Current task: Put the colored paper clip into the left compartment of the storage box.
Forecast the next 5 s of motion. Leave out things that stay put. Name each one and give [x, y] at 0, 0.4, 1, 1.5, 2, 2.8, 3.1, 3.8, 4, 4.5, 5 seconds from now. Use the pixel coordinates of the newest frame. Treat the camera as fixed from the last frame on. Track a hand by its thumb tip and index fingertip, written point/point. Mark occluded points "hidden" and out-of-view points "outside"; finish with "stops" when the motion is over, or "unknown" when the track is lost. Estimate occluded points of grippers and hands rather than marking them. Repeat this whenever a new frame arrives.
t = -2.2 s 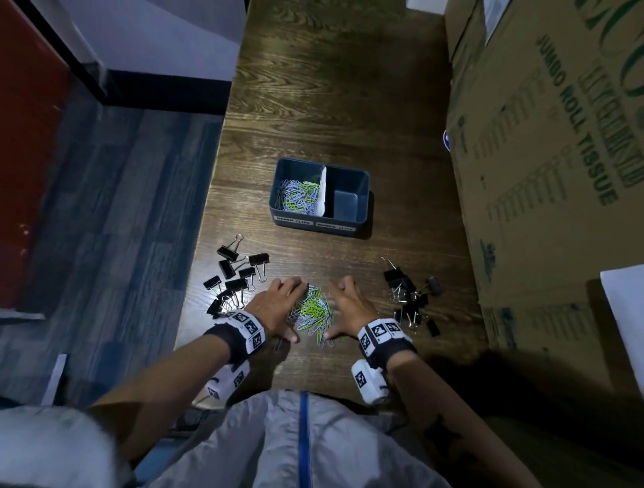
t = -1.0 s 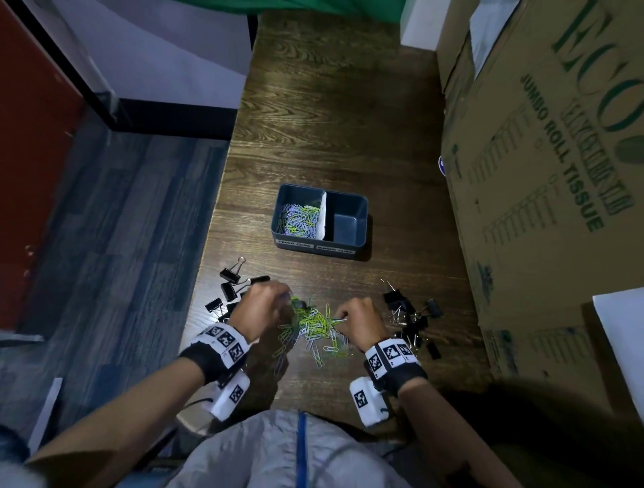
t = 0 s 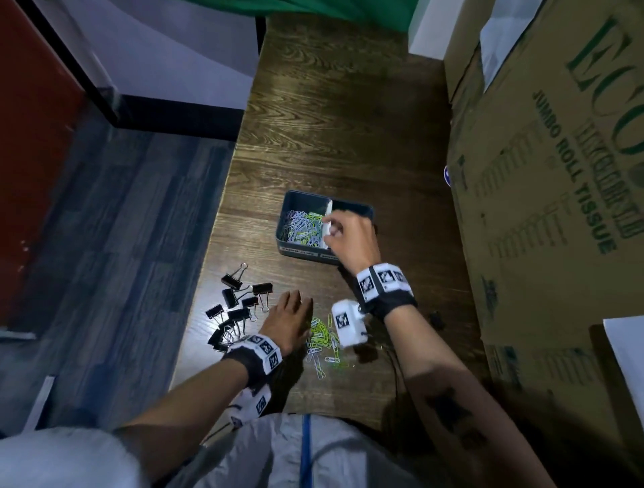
pile of colored paper clips: [322, 337] [322, 339] [311, 346] [310, 346] [313, 342] stops
left hand: [311, 331]/[308, 296] [306, 370]/[314, 332] [271, 384]/[273, 351] [292, 362]/[284, 359] [306, 357]/[297, 352] [298, 353]/[305, 335] [296, 331]/[302, 330] [282, 249]/[290, 236] [276, 311]/[284, 302] [288, 360]/[296, 328] [308, 369]/[305, 322]
right hand: [327, 239]/[322, 225] [327, 357]/[325, 313] [335, 389]/[344, 344] [338, 368]/[326, 341] [322, 364]/[331, 355] [333, 344]/[323, 333] [340, 343]/[330, 342] [328, 248]/[324, 247] [314, 228]/[316, 213] [341, 363]/[330, 323] [318, 370]/[318, 319]

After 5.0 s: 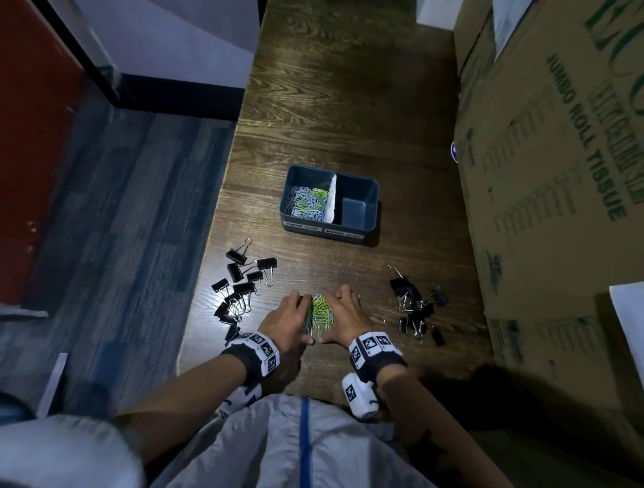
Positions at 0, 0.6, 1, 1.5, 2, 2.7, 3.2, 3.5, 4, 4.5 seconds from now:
small bunch of colored paper clips: hidden [338, 313] [338, 299] [315, 187] hidden hidden hidden hidden hidden hidden
left hand: [312, 341]/[309, 296] [298, 314]/[304, 311] [311, 222]/[312, 222] [278, 265]/[292, 262] [279, 326]/[283, 304] [308, 267]/[300, 237] [301, 328]/[306, 303] [289, 332]/[296, 311] [301, 327]/[310, 305] [300, 337]/[310, 316]
right hand: [322, 342]/[322, 293] [337, 321]/[330, 311] [336, 305]/[333, 298] [317, 196]/[315, 187] [342, 324]/[342, 299] [332, 338]/[331, 311] [325, 326]/[327, 290] [324, 325]/[318, 305] [333, 326]/[321, 298] [324, 326]/[320, 310]

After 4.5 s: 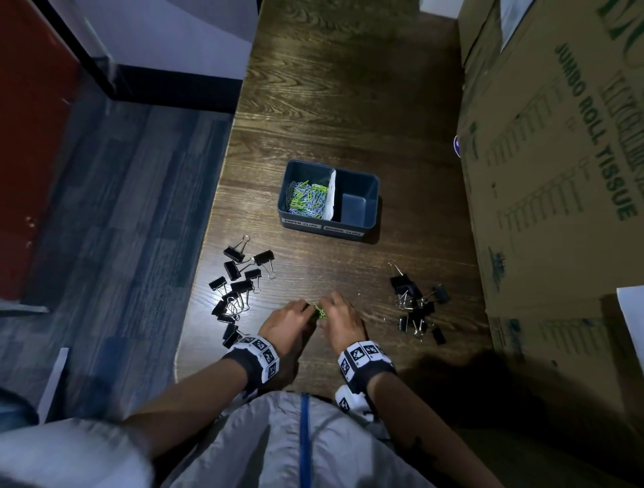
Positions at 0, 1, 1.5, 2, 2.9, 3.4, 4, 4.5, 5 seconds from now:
small bunch of colored paper clips: hidden hidden hidden hidden hidden [305, 296] [304, 190] hidden hidden
left hand: [298, 336]/[309, 315] [314, 197]/[305, 186] [283, 308]/[287, 295] [294, 328]/[298, 327] [301, 316]/[313, 305] [302, 302]/[300, 304] [313, 199]/[303, 182] [288, 300]/[295, 297] [297, 337]/[299, 318]
right hand: [322, 325]/[319, 308] [328, 256]/[321, 253] [320, 221]/[317, 204] [338, 328]/[323, 308] [329, 324]/[319, 310] [342, 314]/[335, 310] [331, 273]/[327, 276] [326, 223]/[327, 220] [333, 337]/[338, 324]

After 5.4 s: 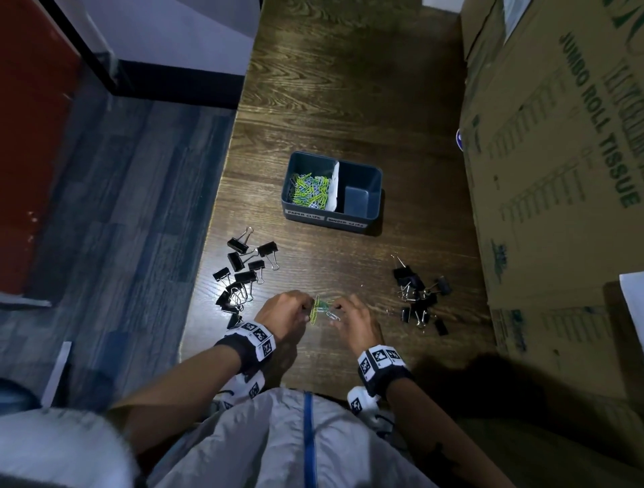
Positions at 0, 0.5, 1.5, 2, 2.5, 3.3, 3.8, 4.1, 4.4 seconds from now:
left hand: [307, 315]/[309, 311] [311, 322]/[318, 306] [309, 195]/[313, 194] [292, 245]/[300, 243] [301, 312]/[307, 304] [306, 312]/[309, 305] [311, 313]/[312, 300] [312, 308]/[314, 299] [319, 316]/[319, 313]
right hand: [334, 326]/[333, 309] [333, 315]/[323, 302] [332, 302]/[331, 303] [322, 188]/[324, 176] [336, 324]/[337, 316] [326, 327]/[322, 323] [329, 317]/[322, 318] [324, 320]/[334, 305] [333, 315]/[330, 319]

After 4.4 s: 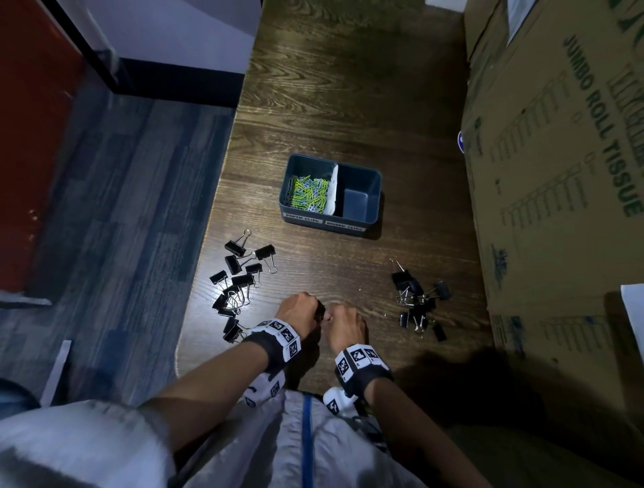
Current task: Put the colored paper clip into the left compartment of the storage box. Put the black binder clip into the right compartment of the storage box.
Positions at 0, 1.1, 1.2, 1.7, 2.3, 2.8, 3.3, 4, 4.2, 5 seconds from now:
bunch of black binder clips: [240, 281] [240, 281] [240, 281] [240, 281] [240, 281] [240, 281] [240, 281] [243, 265] [268, 282] [268, 301]
bunch of black binder clips: [414, 299] [414, 299] [414, 299] [412, 296] [411, 293] [394, 295] [359, 306] [343, 301] [341, 307] [337, 304]
left hand: [316, 320]/[317, 317] [310, 197]/[309, 192] [311, 201]/[308, 190] [308, 289]/[303, 289] [323, 349]/[325, 345] [309, 347]/[309, 342] [324, 221]/[323, 221] [283, 277]/[272, 245] [299, 299]/[304, 265] [255, 339]/[271, 285]
right hand: [330, 320]/[327, 323] [327, 328]/[320, 314] [326, 330]/[320, 315] [326, 196]/[327, 194] [411, 280]/[424, 269] [370, 300]/[397, 278] [363, 277]/[380, 259] [327, 295]/[339, 267] [325, 303]/[325, 275] [335, 342]/[356, 293]

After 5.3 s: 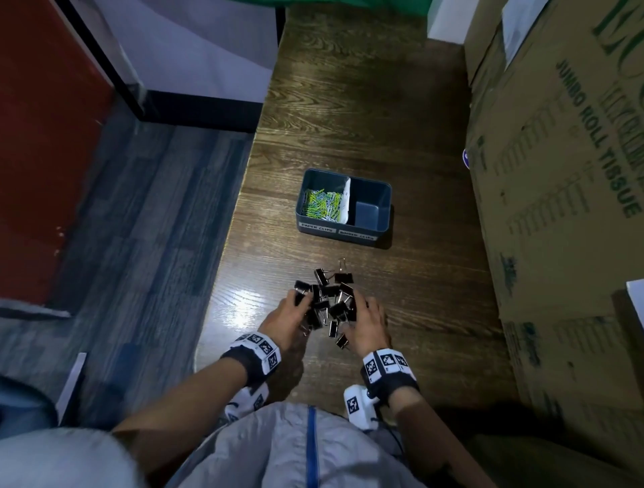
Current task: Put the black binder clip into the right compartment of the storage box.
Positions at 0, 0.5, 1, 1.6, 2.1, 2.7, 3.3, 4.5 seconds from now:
bunch of black binder clips: [311, 297] [316, 298] [330, 295] [323, 299] [325, 304] [338, 299] stops
bunch of black binder clips: [340, 305] [344, 304] [343, 303] [353, 301] [351, 301] [356, 292] [356, 292] [350, 286]
black binder clip: hidden hidden hidden [328, 272] [328, 272] [343, 273] [369, 206] [369, 206]
black binder clip: hidden hidden hidden hidden [355, 315] [373, 310] [384, 210] [376, 207]
left hand: [294, 333]/[311, 290] [294, 346]/[318, 281] [307, 320]/[333, 266] [313, 332]/[315, 276] [295, 315]/[324, 286] [343, 275]/[346, 275] [353, 220]/[360, 218] [321, 296]/[328, 281]
right hand: [343, 326]/[354, 289] [358, 354]/[358, 282] [351, 322]/[336, 271] [354, 318]/[367, 277] [354, 325]/[362, 295] [383, 306]/[380, 308] [394, 210]/[389, 211] [361, 309]/[363, 281]

